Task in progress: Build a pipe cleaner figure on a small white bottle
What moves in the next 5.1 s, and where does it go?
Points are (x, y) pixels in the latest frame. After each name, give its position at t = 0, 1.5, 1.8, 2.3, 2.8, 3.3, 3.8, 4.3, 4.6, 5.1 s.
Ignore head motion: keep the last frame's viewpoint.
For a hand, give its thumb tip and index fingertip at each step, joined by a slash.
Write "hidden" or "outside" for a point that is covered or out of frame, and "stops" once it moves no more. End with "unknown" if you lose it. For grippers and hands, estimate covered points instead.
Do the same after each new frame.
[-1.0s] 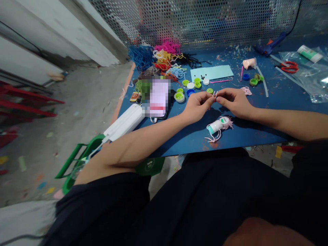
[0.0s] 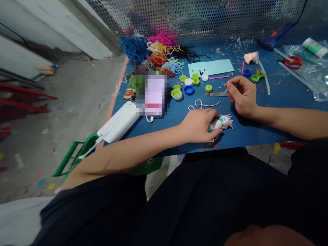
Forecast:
small white bottle figure with pink yarn hair: (220, 123) (207, 97) (207, 97) (209, 97) (211, 103) (219, 122) stops
flat metal knife blade: (218, 94) (218, 94) (218, 94) (218, 94) (218, 94) (218, 94) (227, 77) (220, 94) (224, 78) (223, 78)
pale pink yarn strand: (203, 105) hidden hidden hidden hidden (215, 104) (214, 104) (212, 97) stops
left hand: (221, 128)/(217, 120) (213, 102)/(206, 98) (213, 102)/(205, 97) (214, 103)/(206, 98) (214, 108)/(207, 107) (211, 107)/(211, 105) (207, 103)/(211, 105) (209, 98)/(209, 96) (212, 97)/(214, 98) (215, 98)/(214, 104)
right hand: (227, 84)/(225, 89) (214, 101)/(217, 102) (215, 101)/(217, 102) (216, 98)/(219, 101) (230, 80)/(227, 89) (221, 95)/(223, 95) (224, 80)/(225, 75) (209, 101)/(217, 102) (209, 95)/(215, 96) (208, 94)/(216, 97)

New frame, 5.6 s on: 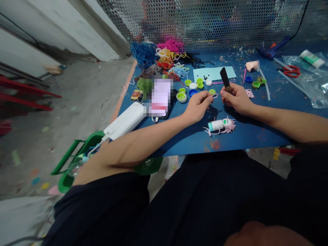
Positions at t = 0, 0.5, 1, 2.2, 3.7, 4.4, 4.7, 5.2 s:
flat metal knife blade: (226, 81) (221, 95) (218, 95) (229, 97) stops
pale pink yarn strand: (214, 96) (209, 94) (211, 95) (217, 103) (212, 104) (217, 102) (211, 108) (211, 108)
left hand: (213, 96)/(210, 104) (209, 91)/(204, 101) (214, 98)/(209, 106) (216, 103)/(211, 110) (211, 106)/(212, 98) (214, 106)/(217, 103) (212, 113)/(217, 117) (221, 127)/(218, 121)
right hand: (218, 92)/(222, 94) (224, 95)/(225, 99) (221, 96)/(224, 101) (217, 106)/(216, 104) (222, 98)/(222, 100) (218, 106)/(217, 106) (227, 87)/(224, 87) (274, 59)/(271, 51)

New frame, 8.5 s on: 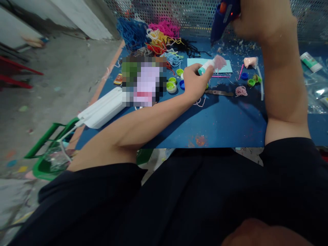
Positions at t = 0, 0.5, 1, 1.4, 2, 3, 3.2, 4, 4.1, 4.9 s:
small white bottle figure with pink yarn hair: (211, 66) (214, 68) (212, 61) (200, 59) (201, 88) (214, 119) (211, 105) (205, 97) stops
blue hot glue gun: (223, 16) (249, 31) (271, 44) (270, 49) stops
left hand: (217, 61)/(203, 78) (217, 69)/(207, 77) (216, 62)/(207, 68) (197, 51)/(195, 68) (201, 89)/(197, 92) (210, 124)/(214, 116) (208, 109)/(207, 106) (206, 101)/(195, 102) stops

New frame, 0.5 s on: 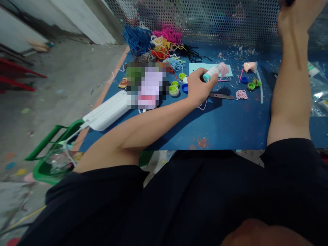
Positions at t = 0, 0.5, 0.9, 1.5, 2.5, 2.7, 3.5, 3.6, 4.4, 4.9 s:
small white bottle figure with pink yarn hair: (215, 72) (213, 66) (202, 64) (203, 91) (216, 121) (212, 108) (206, 100) stops
blue hot glue gun: (249, 38) (269, 50) (269, 54) stops
left hand: (218, 73)/(208, 81) (217, 67)/(209, 73) (200, 58)/(197, 73) (203, 93)/(199, 95) (211, 126)/(216, 119) (209, 112)/(209, 108) (208, 104)/(197, 104) stops

